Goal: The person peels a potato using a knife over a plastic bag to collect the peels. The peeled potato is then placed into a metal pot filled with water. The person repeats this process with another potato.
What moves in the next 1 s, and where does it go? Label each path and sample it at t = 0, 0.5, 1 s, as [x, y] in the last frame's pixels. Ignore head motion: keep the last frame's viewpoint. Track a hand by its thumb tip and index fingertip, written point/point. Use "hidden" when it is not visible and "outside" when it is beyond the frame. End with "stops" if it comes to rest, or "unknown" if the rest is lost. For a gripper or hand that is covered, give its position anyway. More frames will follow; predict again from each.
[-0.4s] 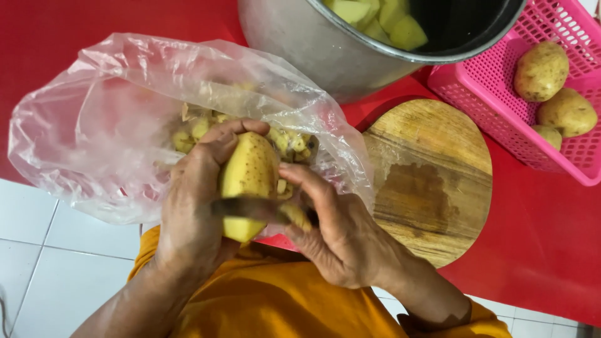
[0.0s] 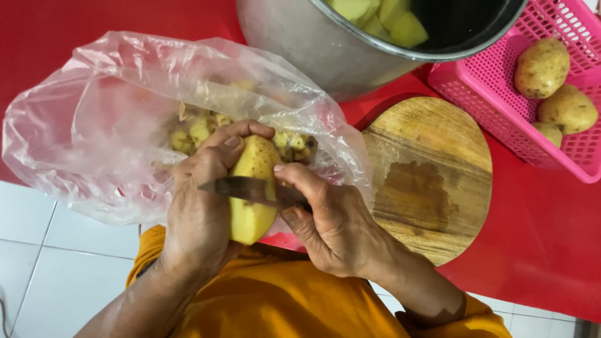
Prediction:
partly peeled potato: [254, 188] [258, 198] [256, 202]
small knife: [261, 192] [267, 171] [272, 202]
left hand: [233, 148]/[269, 136] [242, 163]/[275, 180] [241, 163]/[282, 155]
right hand: [289, 211]/[282, 168] [290, 198]/[286, 166] [298, 218]/[287, 164]

